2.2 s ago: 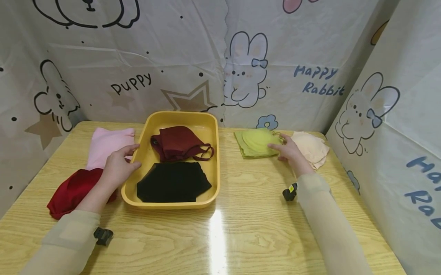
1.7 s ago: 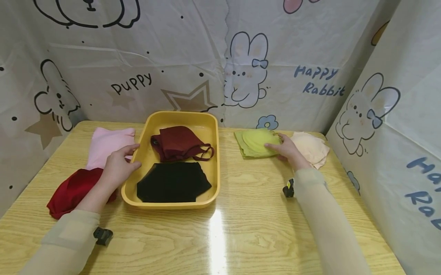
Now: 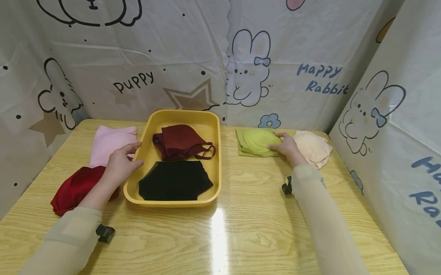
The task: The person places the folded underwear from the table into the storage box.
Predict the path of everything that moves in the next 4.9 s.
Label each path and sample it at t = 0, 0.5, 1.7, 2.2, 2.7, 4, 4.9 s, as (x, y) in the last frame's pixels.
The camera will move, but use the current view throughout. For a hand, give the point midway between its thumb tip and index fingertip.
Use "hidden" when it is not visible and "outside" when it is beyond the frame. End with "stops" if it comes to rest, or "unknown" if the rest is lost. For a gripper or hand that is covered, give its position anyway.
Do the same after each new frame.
folded yellow-green bra: (260, 142) (262, 140) (257, 137) (259, 136) (260, 132) (255, 116) (239, 115)
right hand: (271, 140) (273, 136) (267, 129) (269, 125) (269, 121) (268, 104) (256, 102)

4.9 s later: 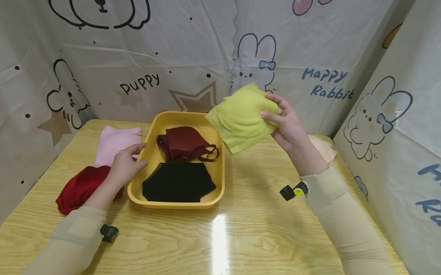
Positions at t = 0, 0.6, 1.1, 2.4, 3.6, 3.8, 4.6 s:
folded yellow-green bra: (244, 118) (224, 127) (202, 143) (181, 168) (178, 178) stops
right hand: (261, 106) (244, 114) (222, 127) (192, 152) (185, 162) stops

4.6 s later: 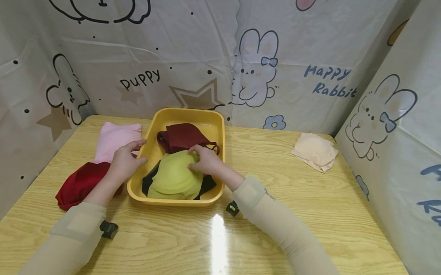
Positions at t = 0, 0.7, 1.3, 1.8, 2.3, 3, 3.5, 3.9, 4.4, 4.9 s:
right hand: (189, 158) (190, 152) (193, 146) (204, 142) (223, 133) (257, 126) (282, 124) (296, 124) (312, 126) (323, 130)

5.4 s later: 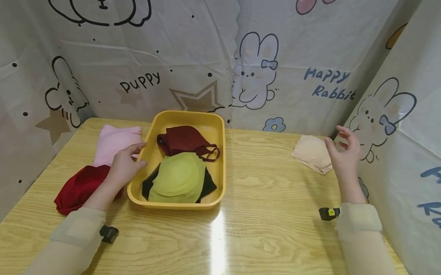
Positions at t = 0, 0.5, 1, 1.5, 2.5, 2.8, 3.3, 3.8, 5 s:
folded beige bra: (314, 154) (314, 154) (314, 154) (314, 154) (311, 154) (308, 152) stops
right hand: (327, 133) (327, 136) (322, 140) (320, 142) (317, 145) (314, 146) (311, 150) (309, 151) (309, 147)

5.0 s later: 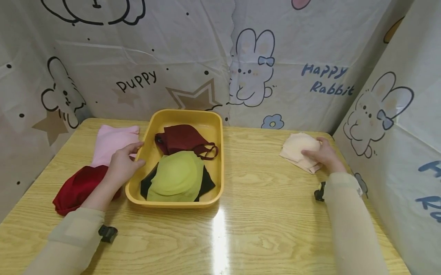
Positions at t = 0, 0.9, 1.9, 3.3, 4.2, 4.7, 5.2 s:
folded beige bra: (302, 151) (302, 150) (300, 145) (298, 130) (290, 125) (277, 120) (260, 117)
right hand: (308, 144) (306, 140) (305, 136) (305, 121) (299, 115) (287, 111) (271, 107)

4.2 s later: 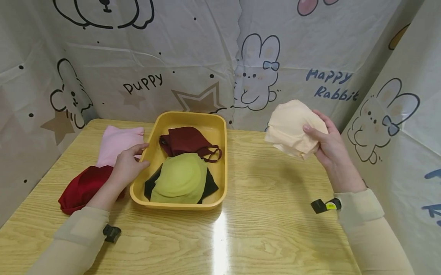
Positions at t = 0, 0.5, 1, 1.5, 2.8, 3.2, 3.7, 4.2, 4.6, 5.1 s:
folded beige bra: (295, 129) (282, 124) (265, 121) (247, 117) (211, 125) (201, 129) (195, 134) (191, 138) stops
right hand: (304, 120) (292, 115) (276, 111) (258, 109) (223, 116) (213, 121) (205, 125) (198, 130) (196, 132) (196, 133)

